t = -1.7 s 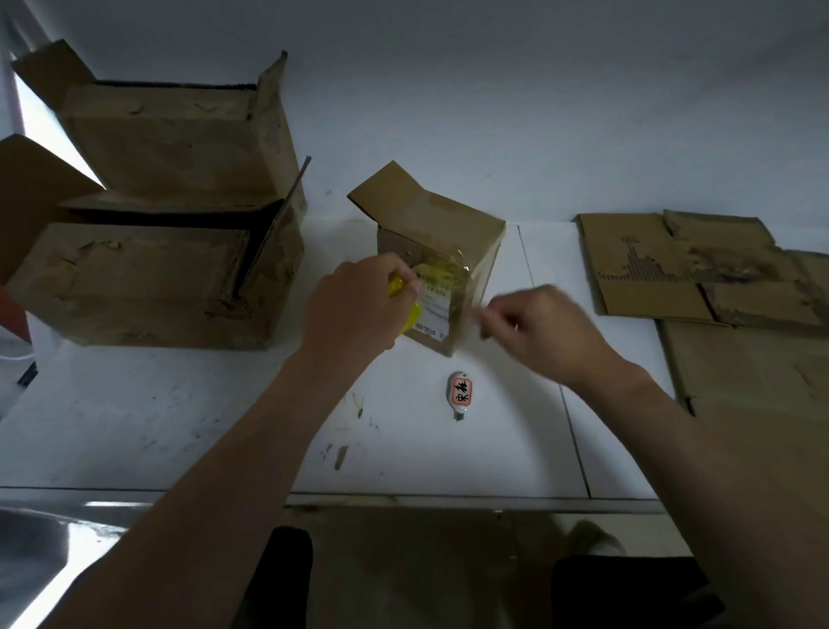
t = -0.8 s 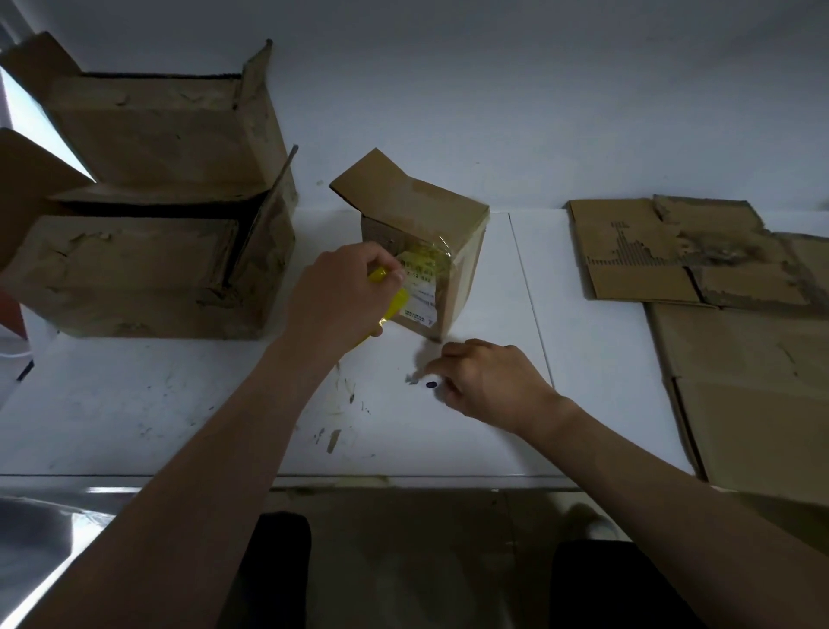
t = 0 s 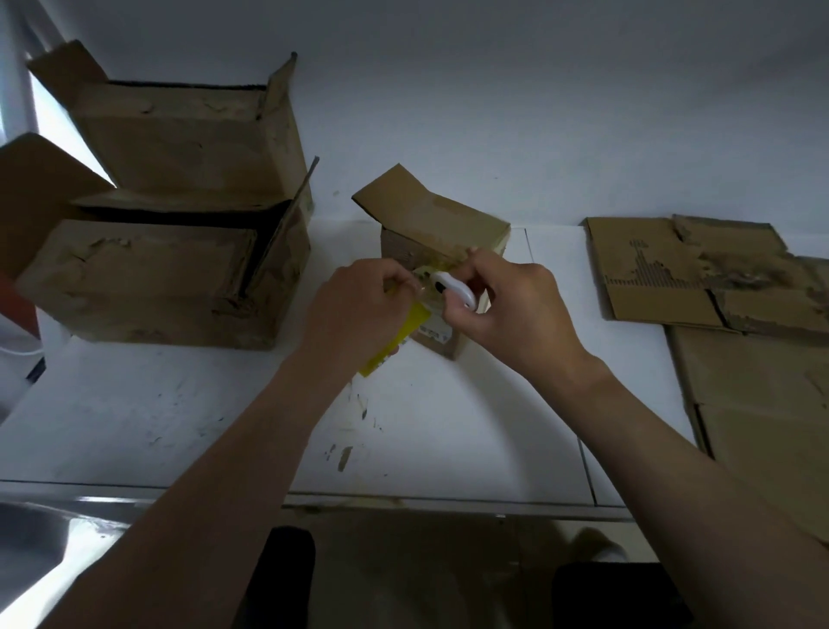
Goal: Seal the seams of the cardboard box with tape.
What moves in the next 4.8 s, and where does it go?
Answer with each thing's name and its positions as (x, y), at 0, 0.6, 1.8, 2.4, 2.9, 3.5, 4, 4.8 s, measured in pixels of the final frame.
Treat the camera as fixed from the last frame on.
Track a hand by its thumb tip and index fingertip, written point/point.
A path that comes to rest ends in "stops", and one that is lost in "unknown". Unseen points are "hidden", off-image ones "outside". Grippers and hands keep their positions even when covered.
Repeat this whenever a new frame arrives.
small cardboard box with white label: (440, 259) (440, 259) (436, 262) (430, 263) (436, 239) (406, 300) (421, 332) (421, 332)
yellow tape roll: (392, 335) (383, 332) (377, 312) (384, 313) (383, 256) (352, 288) (426, 263) (491, 287)
small white box cutter: (453, 289) (465, 318) (457, 405) stops
left hand: (413, 272)/(414, 290) (400, 277)/(401, 295) (375, 265)/(376, 250) (397, 309)/(369, 265) (390, 264)/(366, 209) (356, 277)/(333, 234) (400, 259)/(410, 218) (405, 257)/(404, 254)
right hand: (455, 291)/(463, 287) (472, 307)/(485, 312) (432, 287)/(456, 234) (427, 321)/(485, 241) (477, 243)/(490, 207) (424, 293)/(426, 269) (404, 308)/(450, 229) (493, 319)/(465, 291)

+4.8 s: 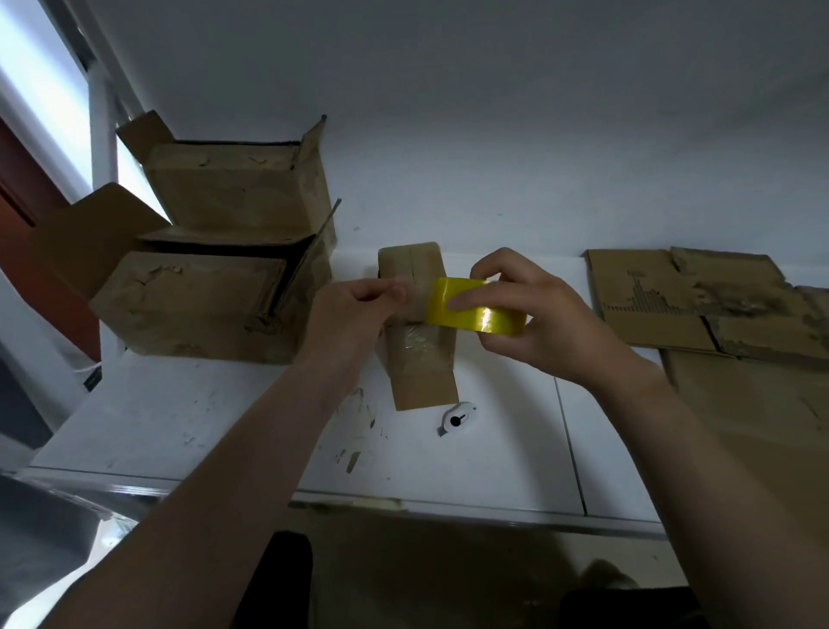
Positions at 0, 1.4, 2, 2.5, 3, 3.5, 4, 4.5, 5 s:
small cardboard box with white label: (418, 324) (416, 311) (407, 322) (401, 310) (398, 320) (405, 320) (409, 322) (406, 318) (395, 299)
yellow tape roll: (478, 306) (474, 318) (464, 330) (445, 341) (447, 337) (458, 337) (453, 325) (444, 327) (428, 343)
left hand: (407, 281)/(406, 278) (373, 313)/(384, 315) (361, 319)/(356, 323) (421, 320)/(352, 300) (360, 295)/(369, 326) (428, 335)/(382, 320) (384, 337)/(373, 335) (390, 332)/(373, 331) (401, 323)/(375, 287)
right hand: (480, 333)/(455, 308) (470, 340)/(457, 319) (461, 353)/(449, 332) (447, 358)/(430, 329) (443, 360)/(436, 317) (432, 332)/(436, 306) (430, 341)/(429, 304) (422, 341)/(421, 305) (418, 366)/(429, 331)

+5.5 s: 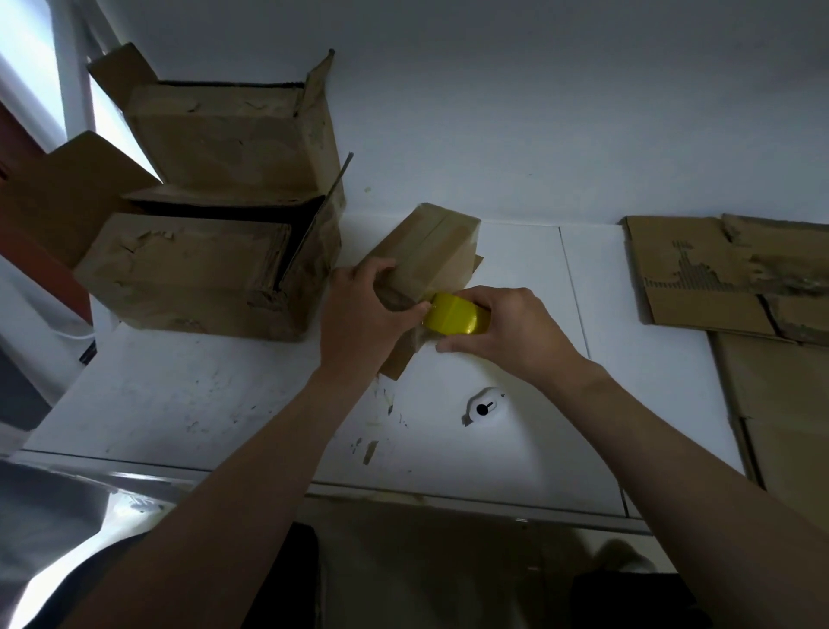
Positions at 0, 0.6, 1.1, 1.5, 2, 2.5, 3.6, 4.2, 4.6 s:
small cardboard box with white label: (422, 270) (481, 261) (483, 254) (476, 247) (480, 263) stops
yellow tape roll: (457, 315) (456, 355) (457, 300) (464, 302) (437, 308) (440, 315) (429, 337) (428, 337) (418, 339)
small white box cutter: (484, 406) (484, 406) (484, 406) (484, 406) (484, 406) (486, 405) (507, 290) (502, 290) (509, 324)
left hand: (431, 307)/(392, 260) (468, 302)/(453, 259) (467, 294)/(455, 258) (485, 293)/(460, 266) (448, 279)/(450, 283) (449, 284)/(453, 286) (451, 276)/(457, 300) (451, 278)/(459, 299) (440, 284)/(448, 303)
right hand: (436, 347)/(447, 305) (467, 309)/(472, 205) (493, 280)/(510, 229) (477, 265)/(509, 236) (490, 277)/(537, 231) (485, 399)/(479, 374) (504, 291)/(510, 279) (498, 288)/(509, 287) (513, 311)/(524, 318)

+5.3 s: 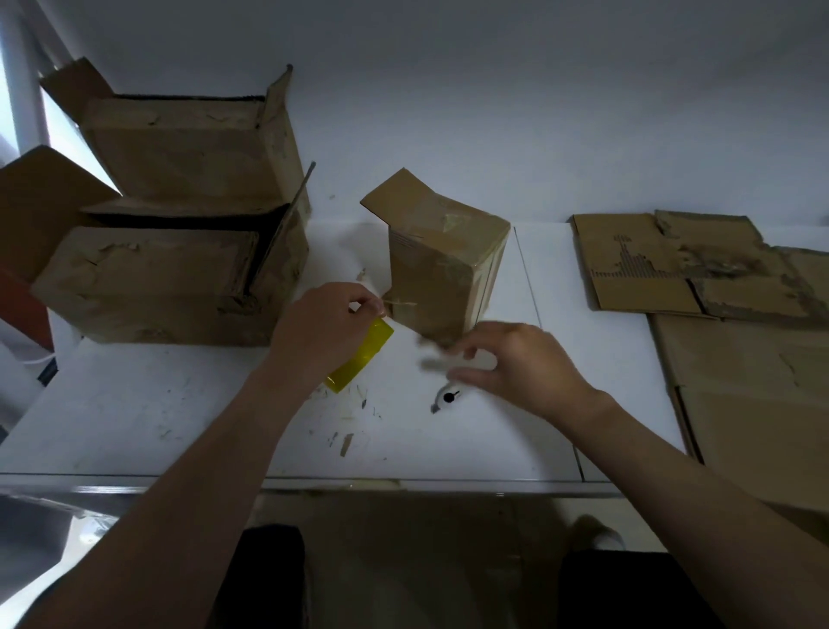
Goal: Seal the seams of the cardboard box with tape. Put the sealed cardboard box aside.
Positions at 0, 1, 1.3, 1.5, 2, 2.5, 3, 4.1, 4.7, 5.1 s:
small cardboard box with white label: (443, 259) (433, 256) (429, 247) (434, 247) (443, 248) (419, 259) (421, 249) (369, 215) (361, 217) (361, 217)
yellow tape roll: (358, 354) (378, 335) (386, 330) (385, 323) (374, 295) (365, 290) (372, 298) (332, 300) (533, 343) (645, 301)
left hand: (374, 295)/(381, 308) (385, 272)/(391, 280) (388, 272)/(400, 280) (380, 264)/(392, 267) (379, 274)/(368, 248) (373, 237)/(350, 230) (384, 276)/(351, 249) (335, 300)/(327, 258) (543, 351)/(529, 294) (657, 308)/(654, 255)
right hand: (447, 369)/(453, 351) (436, 270)/(453, 234) (430, 262)/(450, 218) (445, 261)/(460, 208) (436, 275)/(500, 190) (449, 240)/(461, 227) (455, 311)/(432, 282) (384, 261)/(364, 239) (622, 340)/(604, 310) (765, 314)/(747, 293)

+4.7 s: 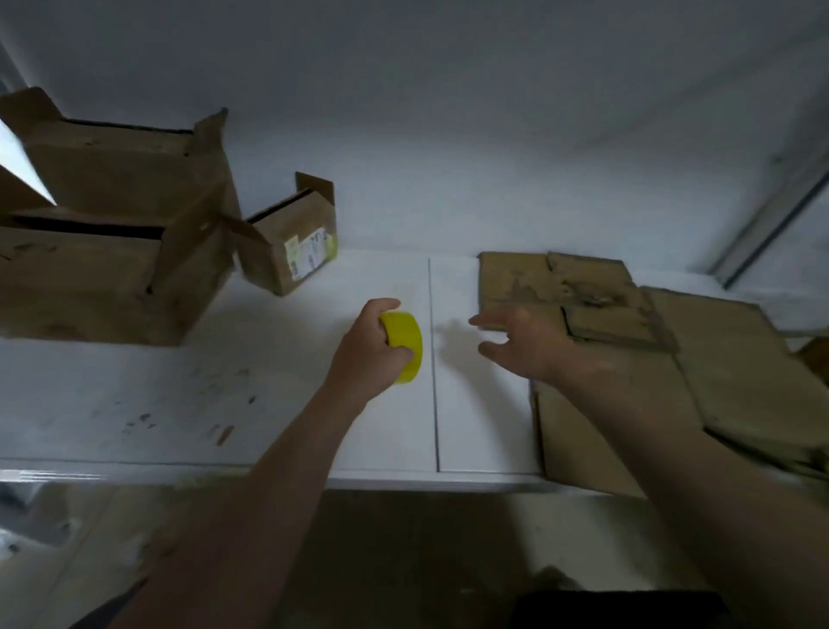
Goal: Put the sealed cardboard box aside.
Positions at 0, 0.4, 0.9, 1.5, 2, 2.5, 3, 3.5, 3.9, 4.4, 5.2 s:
yellow tape roll: (400, 345) (504, 316) (527, 301) (508, 278) (465, 279) (455, 375) (447, 365) (469, 377) (478, 379) (474, 379) (427, 371)
stained folding cardboard box: (570, 298) (570, 298) (553, 303) (553, 298) (552, 274) (549, 318) stops
left hand: (407, 352)/(399, 303) (513, 323)/(512, 279) (552, 308)/(553, 276) (521, 283)/(527, 249) (480, 265)/(475, 232) (471, 351)/(470, 323) (452, 324)/(420, 308) (454, 317)/(432, 300) (479, 329)/(478, 316) (475, 333)/(479, 335) (414, 339)/(374, 318)
right hand: (480, 347)/(470, 323) (604, 332)/(596, 316) (622, 329)/(645, 318) (612, 292)/(605, 297) (637, 246)/(623, 230) (470, 325)/(466, 317) (463, 321)/(463, 335) (479, 320)/(475, 334) (484, 320)/(482, 336) (480, 322)/(488, 292) (440, 339)/(444, 348)

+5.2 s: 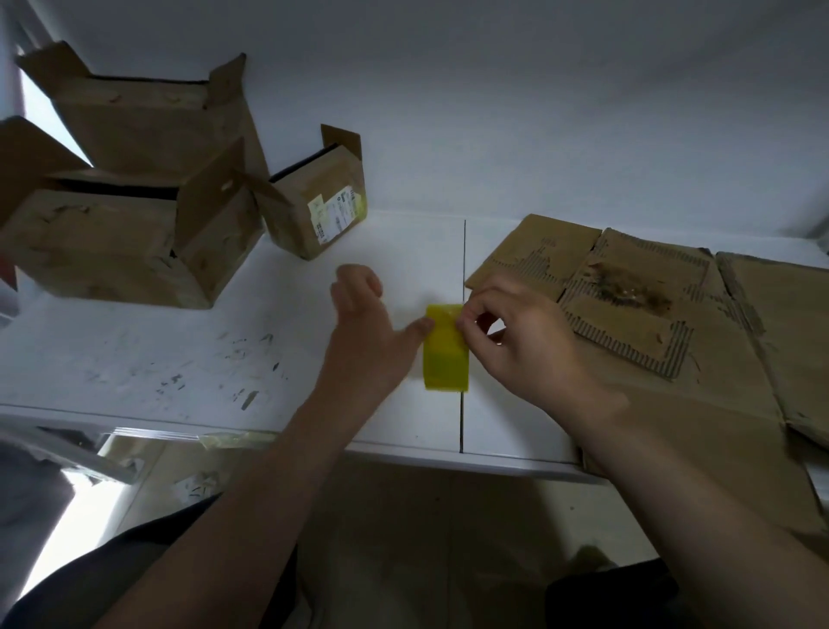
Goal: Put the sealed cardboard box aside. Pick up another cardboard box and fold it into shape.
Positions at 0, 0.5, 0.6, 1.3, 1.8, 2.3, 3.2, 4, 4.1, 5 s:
yellow tape roll: (446, 348) (426, 362) (416, 370) (258, 332) (266, 337) stops
stained folding cardboard box: (596, 288) (596, 288) (596, 288) (596, 288) (604, 285) (621, 273) (511, 258) (473, 270) (473, 271) (498, 265)
left hand: (433, 312)/(387, 287) (435, 333)/(397, 306) (429, 320)/(385, 303) (322, 341)/(313, 299) (601, 347)/(619, 305) (639, 295)/(655, 292) (459, 204)/(444, 228) (402, 256)/(404, 254) (400, 256)/(401, 258) (453, 266)/(466, 250)
right hand: (461, 312)/(465, 322) (423, 312)/(461, 318) (416, 311)/(439, 319) (443, 321)/(442, 314) (671, 355)/(659, 331) (722, 307)/(744, 276) (585, 307)/(629, 247) (558, 246)/(566, 186) (574, 233)/(562, 194) (562, 201)/(562, 211)

